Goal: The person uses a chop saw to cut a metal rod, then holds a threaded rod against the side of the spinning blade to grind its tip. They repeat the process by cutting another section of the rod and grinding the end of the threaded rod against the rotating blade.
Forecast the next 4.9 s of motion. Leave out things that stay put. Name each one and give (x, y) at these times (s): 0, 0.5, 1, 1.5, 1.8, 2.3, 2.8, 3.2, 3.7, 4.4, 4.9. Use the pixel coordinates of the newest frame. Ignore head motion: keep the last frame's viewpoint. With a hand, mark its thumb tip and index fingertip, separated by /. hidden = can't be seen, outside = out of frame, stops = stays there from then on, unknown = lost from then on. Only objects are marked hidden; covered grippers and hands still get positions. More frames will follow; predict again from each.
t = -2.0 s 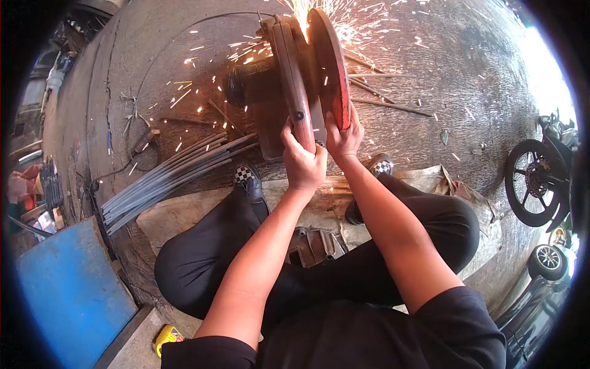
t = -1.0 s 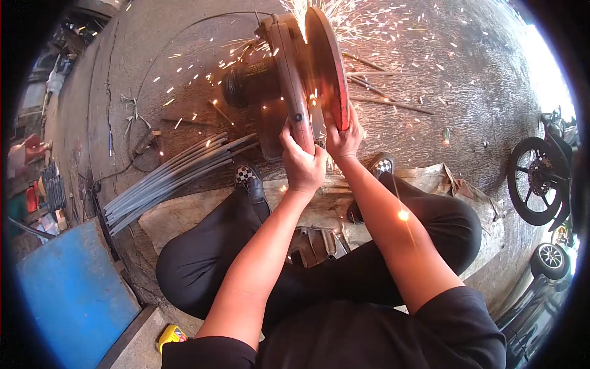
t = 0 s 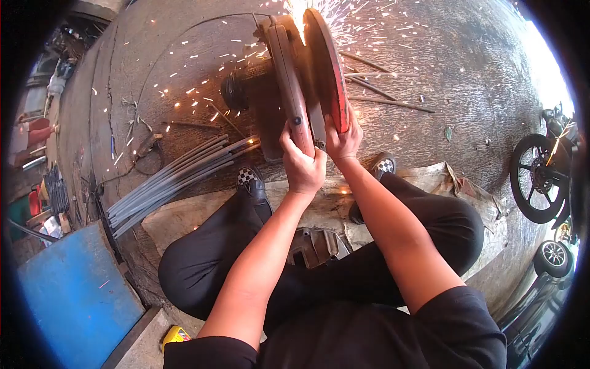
red chop saw: (308, 77) (307, 73) (313, 42) (329, 34) (325, 33) (350, 31) (310, 107) (310, 107) (310, 107) (330, 34) (334, 24)
silver threaded rod: (361, 75) (361, 75) (361, 75) (381, 84) (379, 87) (436, 31) outside outside outside (437, 59) (384, 111)
left hand: (314, 148)/(289, 122) (315, 145)/(288, 114) (302, 37)/(279, 24) (298, 42)/(284, 17) (300, 43)/(284, 16) (351, 27)/outside outside outside (204, 4)/outside (322, 55)/(291, 46) (296, 16)/(277, 5)
right hand: (328, 119)/(344, 98) (329, 115)/(345, 97) outside/(353, 31) (382, 88)/(379, 85) (387, 89)/(385, 86) (435, 58)/(436, 52) (331, 2)/outside outside (271, 53)/(278, 46) (433, 55)/(423, 60) (385, 102)/(377, 114)

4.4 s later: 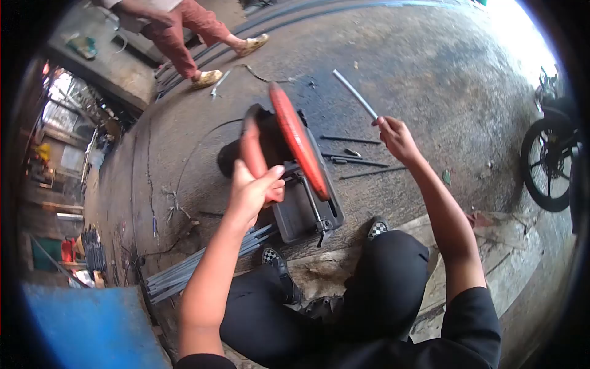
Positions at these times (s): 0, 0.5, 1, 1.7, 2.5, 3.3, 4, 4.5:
red chop saw: (284, 146) (295, 131) (290, 132) stops
silver threaded rod: (380, 124) (368, 180) (357, 186) stops
left hand: (275, 166)/(261, 161) (258, 143)/(251, 132) (253, 136)/(245, 128) stops
right hand: (378, 122)/(375, 129) (364, 175)/(361, 186) (347, 178)/(346, 187) (342, 182)/(342, 191) (345, 181)/(344, 182) (343, 181)/(344, 179) (344, 183)/(347, 183) (344, 180)/(341, 190)

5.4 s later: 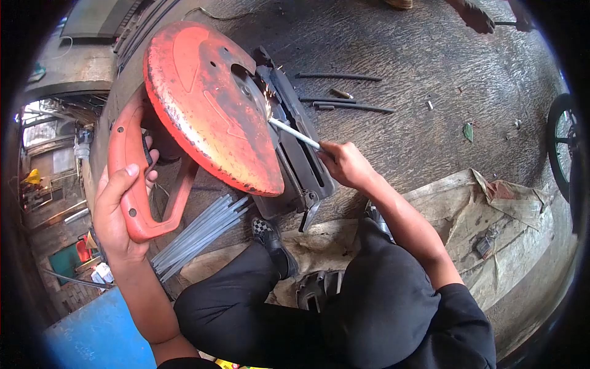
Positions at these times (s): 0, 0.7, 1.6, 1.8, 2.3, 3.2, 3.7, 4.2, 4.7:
silver threaded rod: (337, 156) (344, 158) (348, 163) (346, 163) (340, 164) (348, 162) (354, 124) (356, 106) (358, 97)
right hand: (320, 156)/(324, 155) (329, 153)/(332, 151) (327, 160)/(334, 161) (327, 159)/(335, 162) (325, 155)/(325, 167) (324, 155)/(329, 157) (335, 128)/(333, 121) (327, 116)/(324, 107) (326, 111)/(322, 102)

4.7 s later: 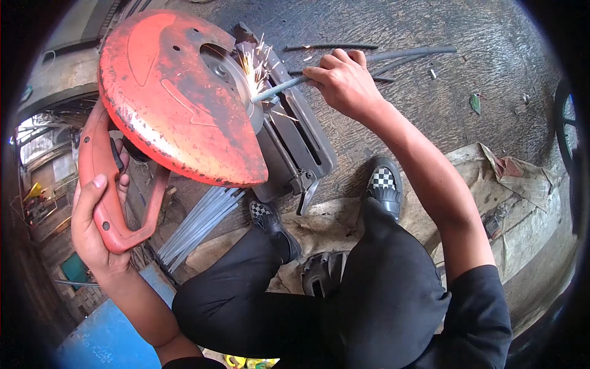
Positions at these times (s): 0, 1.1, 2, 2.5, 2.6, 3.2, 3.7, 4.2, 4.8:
silver threaded rod: (350, 65) (338, 131) (359, 98) (336, 126) (332, 133) (324, 142) (323, 143) (331, 139) (325, 148)
right hand: (314, 82)/(309, 72) (317, 125)/(318, 138) (318, 102)/(328, 101) (321, 119)/(321, 128) (317, 125)/(318, 139) (303, 136)/(313, 141) (304, 139)/(314, 141) (315, 128)/(305, 133) (301, 138)/(297, 140)

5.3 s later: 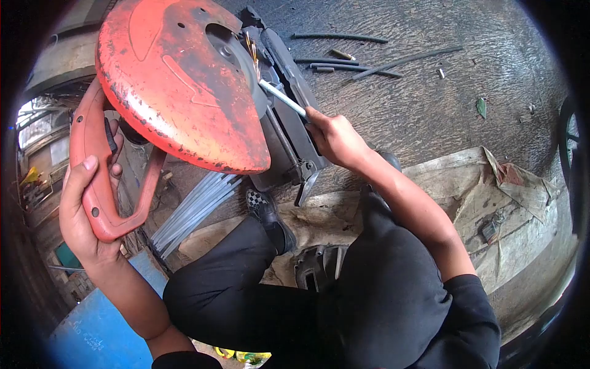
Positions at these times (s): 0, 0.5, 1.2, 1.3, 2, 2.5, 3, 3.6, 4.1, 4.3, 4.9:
silver threaded rod: (330, 133) (336, 127) (330, 142) (330, 141) (332, 127) (329, 142) (345, 99) (352, 51) (352, 49) stops
right hand: (310, 128)/(312, 122) (324, 117)/(319, 115) (307, 128)/(307, 136) (306, 128)/(309, 134) (315, 120)/(314, 107) (306, 125)/(304, 139) (320, 99)/(322, 99) (312, 66)/(317, 59) (319, 66)/(322, 64) (320, 68)/(327, 67) (315, 60)/(319, 54)

